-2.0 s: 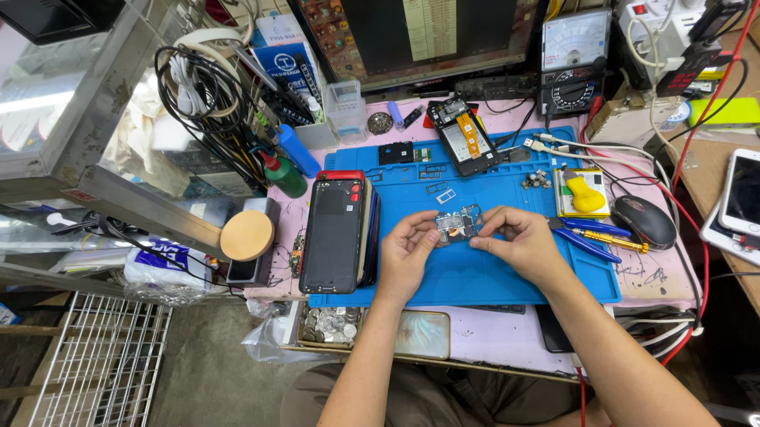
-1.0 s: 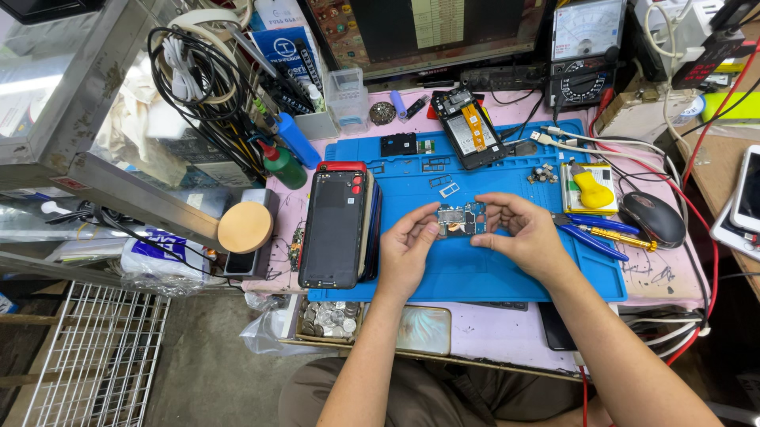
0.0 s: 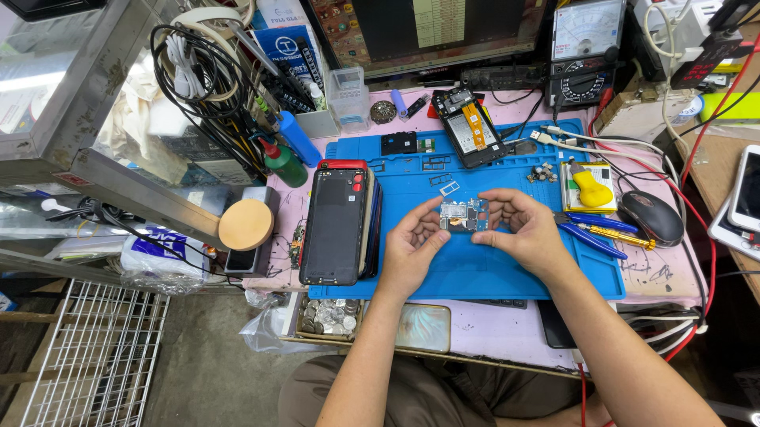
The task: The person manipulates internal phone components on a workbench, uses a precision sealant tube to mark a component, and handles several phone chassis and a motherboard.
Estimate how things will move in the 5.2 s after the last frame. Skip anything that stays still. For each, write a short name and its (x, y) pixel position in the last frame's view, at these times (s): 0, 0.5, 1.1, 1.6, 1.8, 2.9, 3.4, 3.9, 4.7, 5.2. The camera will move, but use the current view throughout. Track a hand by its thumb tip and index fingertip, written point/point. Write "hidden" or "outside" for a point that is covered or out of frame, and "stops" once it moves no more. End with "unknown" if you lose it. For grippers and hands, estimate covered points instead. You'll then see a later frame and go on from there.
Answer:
blue phone motherboard: (463, 216) (464, 217) (474, 226) (509, 240) (507, 246) (507, 229) (506, 230) (503, 231) (502, 235) (500, 237)
left hand: (449, 236)/(442, 199) (450, 236)/(442, 201) (469, 257)/(449, 223) (465, 248)/(455, 227) stops
right hand: (475, 240)/(479, 195) (477, 239)/(480, 196) (487, 245)/(475, 196) (549, 239)/(483, 204) (547, 247)/(487, 207) (543, 230)/(486, 188) (542, 231)/(482, 191) (542, 231)/(480, 192) (541, 237)/(476, 197) (540, 238)/(474, 200)

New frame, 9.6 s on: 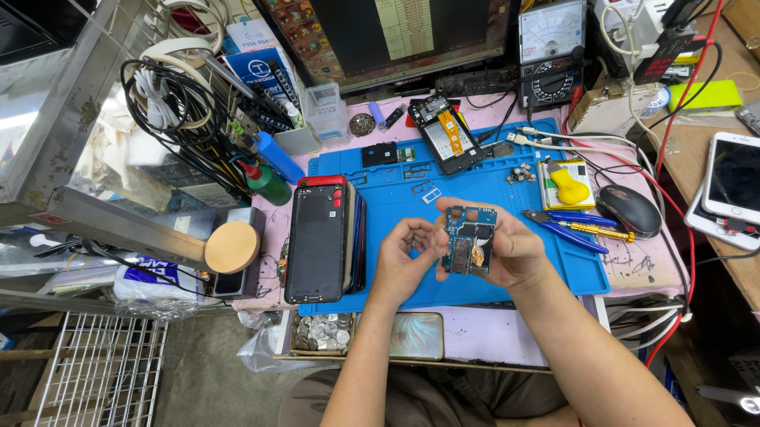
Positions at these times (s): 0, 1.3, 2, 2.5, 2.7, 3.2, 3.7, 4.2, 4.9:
blue phone motherboard: (470, 241) (446, 223) stops
right hand: (506, 237)/(440, 205) (535, 202)/(545, 176) (608, 207)/(628, 191) (609, 212)/(626, 198) stops

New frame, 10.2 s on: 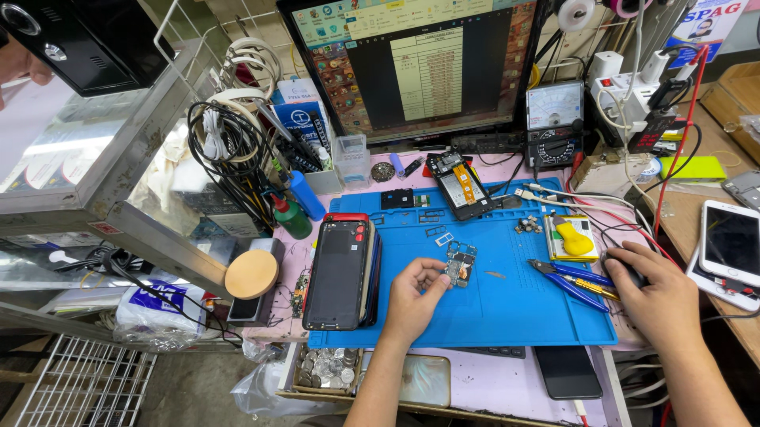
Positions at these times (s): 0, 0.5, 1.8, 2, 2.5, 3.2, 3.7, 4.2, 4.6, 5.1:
blue phone motherboard: (460, 264) (457, 261) (460, 259) (459, 260) (460, 261) (460, 261) (460, 262) (464, 260) (492, 280) (502, 287)
left hand: (447, 278)/(445, 268) (445, 275)/(443, 264) (447, 275)/(445, 265) (448, 275)/(446, 265) (448, 277)/(447, 267) (449, 277)/(447, 266) (449, 277)/(448, 266) (451, 278)/(448, 265) (477, 305)/(472, 290) (485, 314)/(480, 295)
right hand: (609, 264)/(612, 253) (610, 265)/(613, 257) (614, 265)/(632, 262) (617, 267)/(626, 255) (614, 266)/(618, 257) (613, 268)/(616, 255) (612, 266)/(617, 253) (611, 266)/(623, 244) stops

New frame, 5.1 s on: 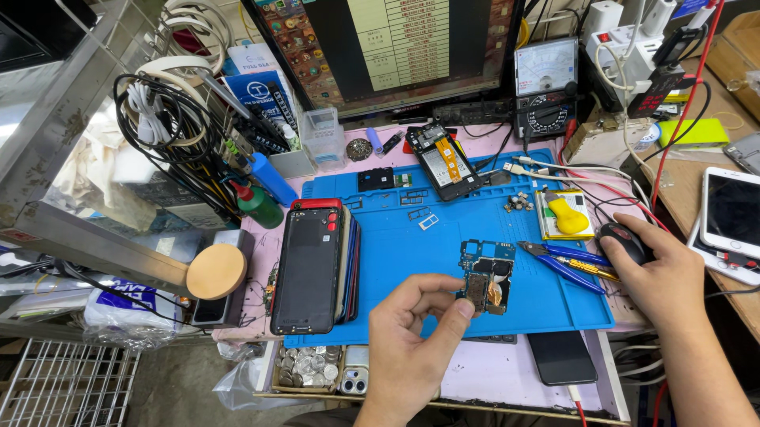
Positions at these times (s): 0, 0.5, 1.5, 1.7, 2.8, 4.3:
blue phone motherboard: (487, 278) (475, 267) (480, 267) (456, 288) (449, 296) (449, 296)
black computer mouse: (625, 244) (624, 245) (624, 246) (624, 248) (624, 239) (626, 261)
black marker pen with white lettering: (281, 103) (281, 103) (281, 103) (281, 103) hidden (545, 337)
left hand: (469, 306)/(464, 285) (461, 297)/(454, 277) (456, 293)/(451, 275) (438, 276)/(440, 270) (250, 171)/(255, 154) (481, 358)/(477, 328)
right hand: (605, 242)/(621, 216) (606, 244)/(620, 221) (605, 243)/(621, 220) (604, 245)/(620, 218) (614, 231)/(621, 215) (509, 322)/(515, 319)

